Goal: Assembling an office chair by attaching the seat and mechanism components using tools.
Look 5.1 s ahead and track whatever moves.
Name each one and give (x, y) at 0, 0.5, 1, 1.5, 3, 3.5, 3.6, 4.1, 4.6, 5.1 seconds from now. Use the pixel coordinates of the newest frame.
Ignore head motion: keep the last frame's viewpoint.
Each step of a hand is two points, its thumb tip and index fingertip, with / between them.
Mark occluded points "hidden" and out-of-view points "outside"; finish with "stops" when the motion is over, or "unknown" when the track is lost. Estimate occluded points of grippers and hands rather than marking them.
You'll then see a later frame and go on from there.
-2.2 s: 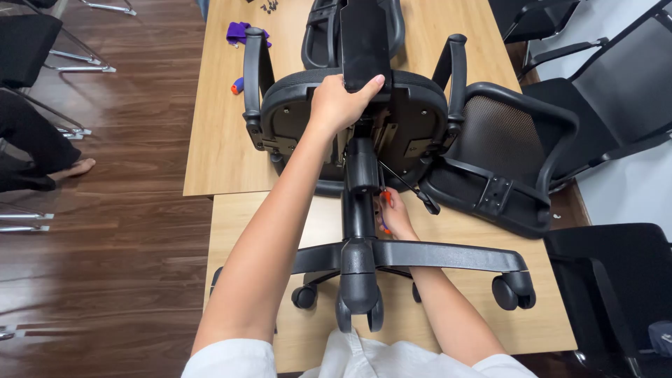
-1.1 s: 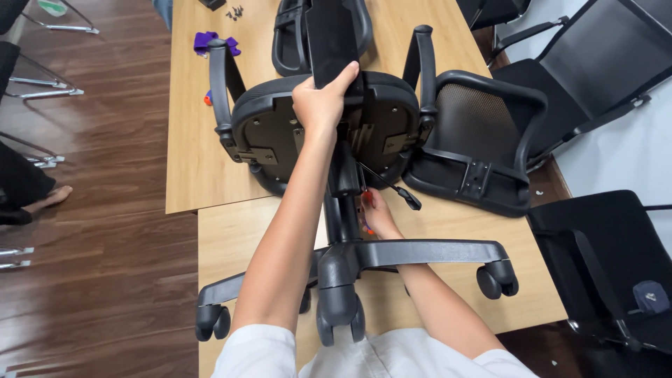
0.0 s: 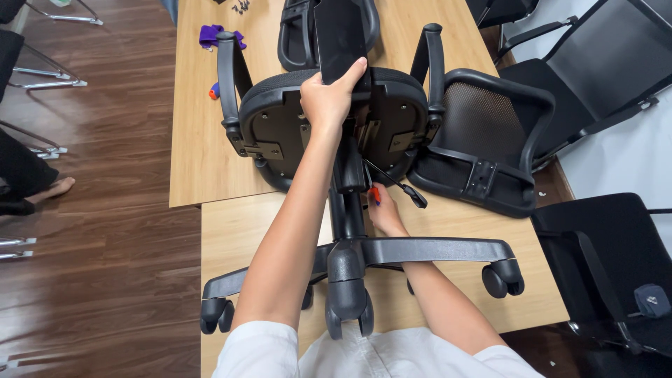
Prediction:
black office chair with armrests and wheeled base: (350, 166) (349, 168) (348, 170) (347, 169) (340, 162) (340, 164) (341, 165) (343, 165) (339, 156) (331, 147)
left hand: (363, 62)/(350, 74) (364, 64)/(349, 77) (363, 65)/(347, 77) (360, 63)/(346, 74) (351, 59)/(339, 70) (350, 63)/(340, 73) (352, 63)/(341, 73) (354, 65)/(343, 74) (351, 63)/(338, 65) (330, 115)/(326, 68)
right hand: (368, 192)/(370, 183) (367, 192)/(369, 184) (377, 193)/(366, 197) (369, 195)/(380, 194) (375, 192)/(366, 197) (370, 195)/(364, 198) (368, 195)/(363, 199) (369, 194)/(360, 197) (376, 191)/(365, 193) (373, 189)/(362, 192)

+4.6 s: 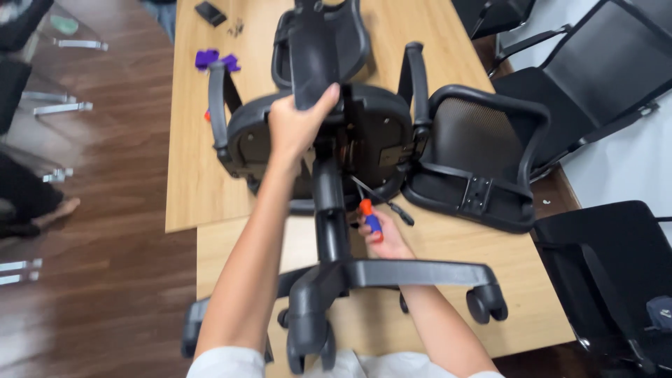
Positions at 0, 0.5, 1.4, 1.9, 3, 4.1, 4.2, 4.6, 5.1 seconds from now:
left hand: (334, 92)/(324, 93) (319, 142)/(314, 95) (327, 139)/(312, 115) stops

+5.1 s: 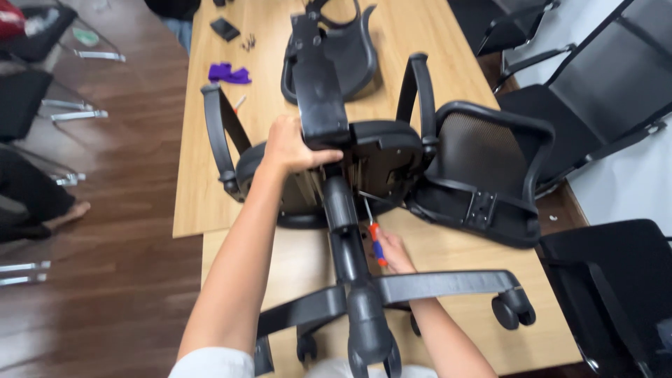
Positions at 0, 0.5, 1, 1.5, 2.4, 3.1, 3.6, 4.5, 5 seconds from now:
orange and blue screwdriver: (375, 231) (371, 232) (373, 231) (375, 231) (367, 240) (361, 231) (359, 227) (363, 238) (371, 245)
left hand: (337, 156)/(322, 128) (336, 157)/(321, 131) (331, 155)/(315, 130) (333, 157)/(316, 134) (334, 159)/(309, 139) (328, 155)/(319, 131) (328, 156)/(319, 134) (330, 156)/(313, 145) (331, 164)/(307, 161)
right hand: (378, 231)/(369, 236) (375, 228)/(366, 230) (371, 228)/(369, 229) (370, 234)/(374, 228) (363, 199)/(356, 203) (364, 199)/(363, 199) (361, 199)/(359, 204) (362, 206)/(358, 201) (368, 211)/(365, 206)

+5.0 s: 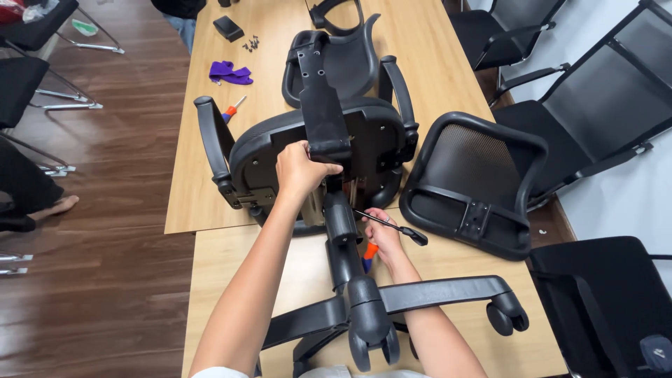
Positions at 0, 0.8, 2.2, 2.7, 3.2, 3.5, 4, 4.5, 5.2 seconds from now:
black office chair with armrests and wheeled base: (337, 205) (340, 211) (330, 232) stops
orange and blue screwdriver: (371, 250) (404, 267) (459, 228) (260, 262) hidden hidden hidden (352, 213) (407, 215)
left hand: (338, 169)/(315, 164) (341, 168)/(316, 162) (310, 211)/(317, 205) (166, 294)/(166, 282) (249, 337)/(246, 331) (246, 333)/(248, 330) (191, 311)/(192, 307) (258, 225)/(259, 232) (319, 198)/(304, 199)
right hand: (369, 216)/(366, 211) (399, 232)/(390, 232) (430, 198)/(424, 208) (232, 287)/(215, 286) (159, 356)/(140, 357) (175, 336)/(158, 332) (191, 341)/(183, 330) (313, 165)/(297, 165) (396, 184)/(389, 181)

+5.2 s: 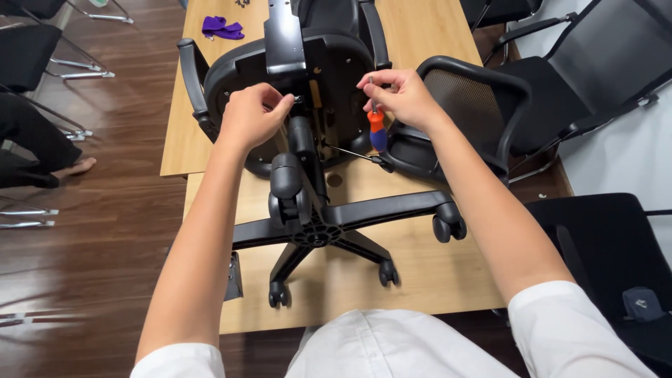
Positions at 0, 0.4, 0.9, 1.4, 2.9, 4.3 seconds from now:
black office chair with armrests and wheeled base: (301, 139) (301, 139) (303, 136) (306, 137) (310, 160) (314, 156)
orange and blue screwdriver: (376, 120) (359, 127) (294, 103) (281, 94) (297, 138) (267, 147)
left hand: (293, 100)/(282, 105) (273, 91)/(274, 93) (258, 87)/(223, 51) (266, 82)/(247, 35) (326, 152)/(324, 172) (320, 141)/(325, 162)
right hand: (365, 87)/(360, 87) (354, 78)/(348, 88) (297, 60)/(316, 83) (299, 72)/(310, 86) (309, 83)/(330, 100) (320, 90)/(322, 106)

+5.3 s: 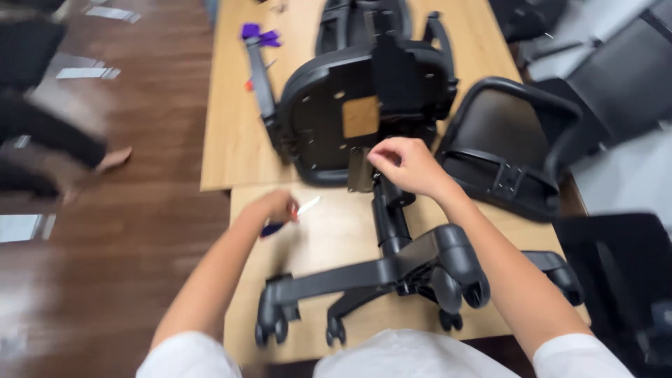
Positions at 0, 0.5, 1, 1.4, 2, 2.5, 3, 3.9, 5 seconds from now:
black office chair with armrests and wheeled base: (391, 189) (368, 162) (380, 167) (384, 174) (386, 174) (383, 175) (384, 170) (386, 166) (385, 164)
orange and blue screwdriver: (292, 216) (287, 209) (283, 227) stops
left hand: (294, 222)/(296, 214) (287, 224)/(288, 219) (355, 112)/(353, 106) (383, 123)/(361, 146) (391, 123)/(364, 146) (392, 124)/(369, 144) (392, 122)/(370, 145) (391, 118)/(367, 145) (388, 115)/(366, 142)
right hand: (372, 159)/(372, 157) (380, 150)/(369, 167) (389, 150)/(363, 158) (383, 159)/(369, 169) (387, 155)/(374, 175) (373, 165)/(372, 178) (372, 160)/(374, 174) (384, 159)/(376, 172) (379, 160)/(373, 169)

